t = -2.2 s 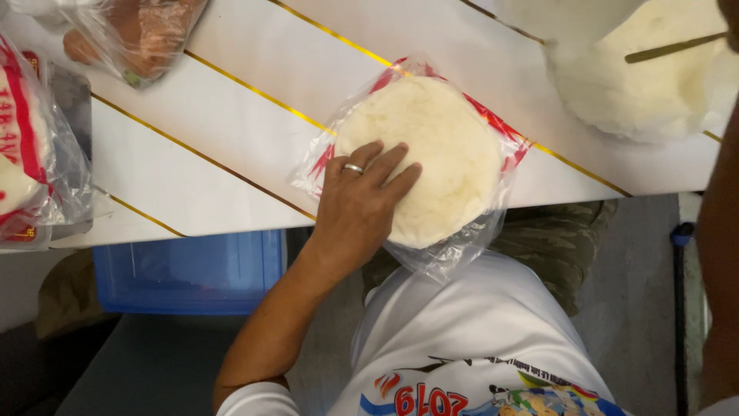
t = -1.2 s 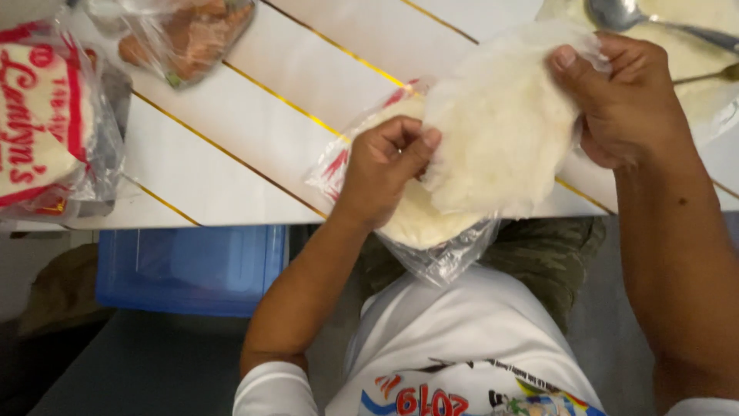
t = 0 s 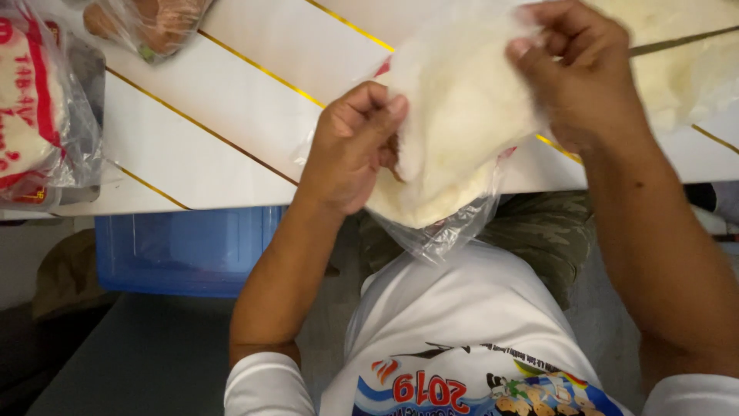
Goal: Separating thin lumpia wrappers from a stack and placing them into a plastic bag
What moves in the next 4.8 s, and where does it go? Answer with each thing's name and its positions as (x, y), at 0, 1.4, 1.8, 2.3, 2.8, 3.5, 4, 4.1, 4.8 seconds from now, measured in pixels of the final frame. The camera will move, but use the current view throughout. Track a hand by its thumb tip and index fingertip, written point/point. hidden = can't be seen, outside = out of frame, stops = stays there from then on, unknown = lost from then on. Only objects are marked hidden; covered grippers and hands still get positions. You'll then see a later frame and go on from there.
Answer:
thin round lumpia wrapper: (464, 98) (419, 161) (414, 156) (414, 153) (420, 156) stops
left hand: (403, 104)/(394, 119) (385, 215)/(357, 133) (378, 217)/(352, 144) (384, 220)/(348, 157) (390, 212)/(355, 158) (399, 205)/(370, 161) (394, 200)/(371, 160) (395, 201)/(370, 161) (395, 205)/(376, 165)
right hand: (511, 43)/(523, 21) (486, 150)/(454, 145) (399, 228)/(400, 196) (390, 221)/(397, 193) (401, 209)/(402, 198) (411, 204)/(412, 207) (415, 233)/(419, 196) (417, 229)/(417, 191) (427, 206)/(416, 188)

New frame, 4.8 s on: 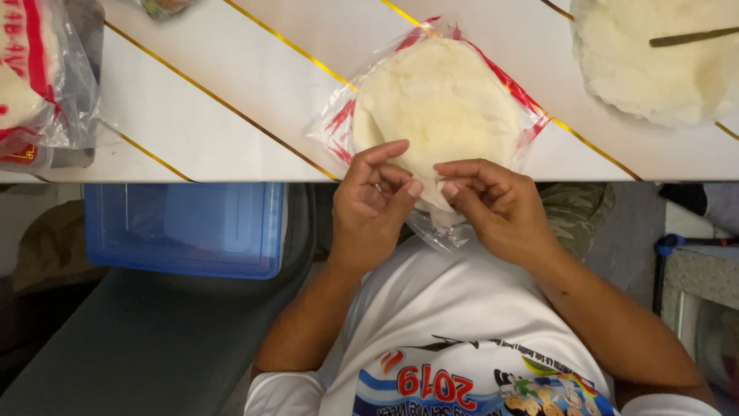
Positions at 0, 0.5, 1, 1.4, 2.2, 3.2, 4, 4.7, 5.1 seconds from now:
thin round lumpia wrapper: (441, 139) (441, 139) (438, 147) (441, 153) (454, 154) (447, 160) (484, 171) (481, 169) (492, 153)
left hand: (417, 185)/(399, 142) (423, 186)/(409, 144) (401, 184)/(384, 142) (418, 189)/(403, 146) (436, 147)/(409, 107) (437, 150)/(402, 95) (478, 125)/(462, 56) (485, 118)/(447, 60) (476, 99)/(449, 51)
right hand: (448, 188)/(438, 169) (442, 181)/(435, 172) (456, 162)/(451, 155) (438, 167)/(442, 143) (485, 122)/(487, 121) (456, 145)/(462, 135) (485, 119)/(486, 105) (496, 101)/(491, 117) (527, 83)/(519, 100)

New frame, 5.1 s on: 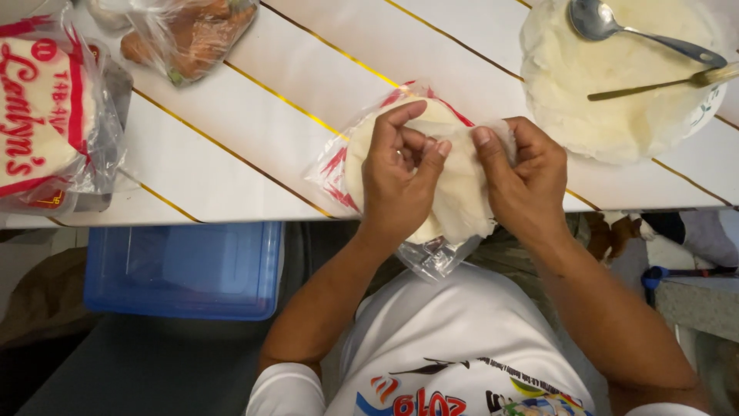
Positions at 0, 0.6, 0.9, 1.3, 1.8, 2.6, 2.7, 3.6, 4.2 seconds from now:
thin round lumpia wrapper: (460, 183) (480, 160) (480, 160) (463, 159) (462, 155) (455, 161) (457, 157) (466, 151) (467, 154)
left hand: (442, 140)/(418, 105) (485, 133)/(466, 88) (477, 133)/(460, 95) (452, 132)/(441, 102) (466, 149)/(457, 112) (441, 141)/(442, 115) (448, 142)/(445, 120) (466, 125)/(475, 100) (468, 121)/(464, 115)
right hand: (481, 127)/(477, 140) (490, 135)/(488, 115) (486, 135)/(494, 122) (481, 137)/(487, 138) (476, 145)/(482, 136) (474, 134)/(472, 141) (472, 134)/(469, 142) (479, 109)/(473, 113) (486, 109)/(480, 119)

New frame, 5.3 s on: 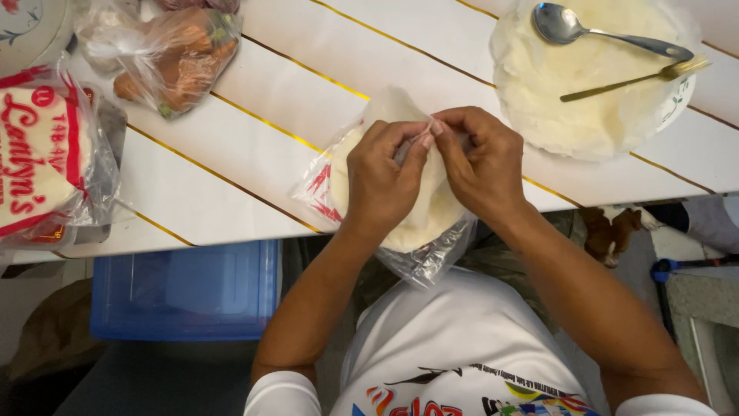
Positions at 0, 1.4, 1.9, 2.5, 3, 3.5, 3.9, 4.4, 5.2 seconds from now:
thin round lumpia wrapper: (427, 164) (416, 163) (410, 158) (417, 161) (415, 169) (406, 172) (403, 172) (403, 176) (403, 184)
left hand: (427, 136)/(426, 128) (400, 113)/(404, 113) (388, 112)/(392, 112) (392, 103)/(397, 102) (391, 109)/(394, 114) (386, 111)/(389, 115) (398, 118)/(400, 121) (402, 123)/(404, 125) (403, 142)/(394, 134)
right hand: (438, 122)/(433, 123) (424, 141)/(431, 147) (423, 139)/(432, 144) (439, 125)/(440, 138) (437, 129)/(443, 142) (434, 130)/(439, 141) (415, 148)/(424, 129) (410, 132)/(410, 136) (417, 137)/(415, 142)

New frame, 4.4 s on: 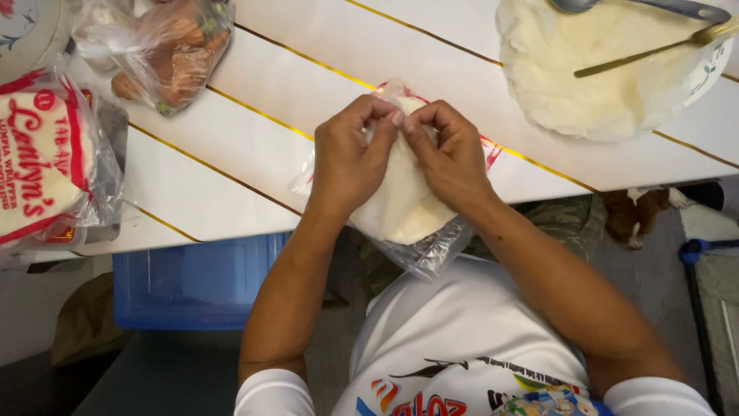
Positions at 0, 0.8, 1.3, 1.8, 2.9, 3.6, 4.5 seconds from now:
thin round lumpia wrapper: (401, 168) (401, 175) (404, 176) (404, 176) (415, 175) (417, 180) (417, 173)
left hand: (396, 112)/(399, 114) (399, 131)/(390, 123) (389, 128)/(387, 130) (396, 128)/(398, 139) (413, 131)/(409, 126) (420, 132)/(414, 124) (403, 127)/(404, 126)
right hand: (407, 120)/(407, 124) (414, 125)/(412, 131) (426, 123)/(424, 127) (401, 138)/(407, 115) (425, 120)/(424, 123) (422, 128)/(424, 126) (441, 117)/(436, 126)

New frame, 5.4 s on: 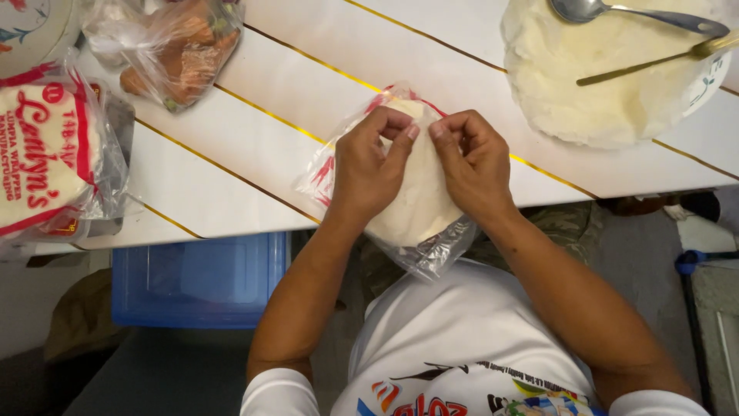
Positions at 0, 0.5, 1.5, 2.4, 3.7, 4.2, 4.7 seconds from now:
thin round lumpia wrapper: (420, 176) (420, 180) (423, 175) (425, 175) (424, 162) stops
left hand: (414, 125)/(411, 127) (418, 133)/(402, 120) (408, 130)/(408, 135) (416, 133)/(410, 135) (404, 118)/(402, 128) (431, 127)/(413, 132) (408, 115)/(405, 138)
right hand: (436, 126)/(437, 132) (436, 128)/(437, 132) (447, 124)/(448, 131) (436, 135)/(444, 131) (456, 120)/(455, 131) (435, 119)/(447, 134) (453, 113)/(459, 135)

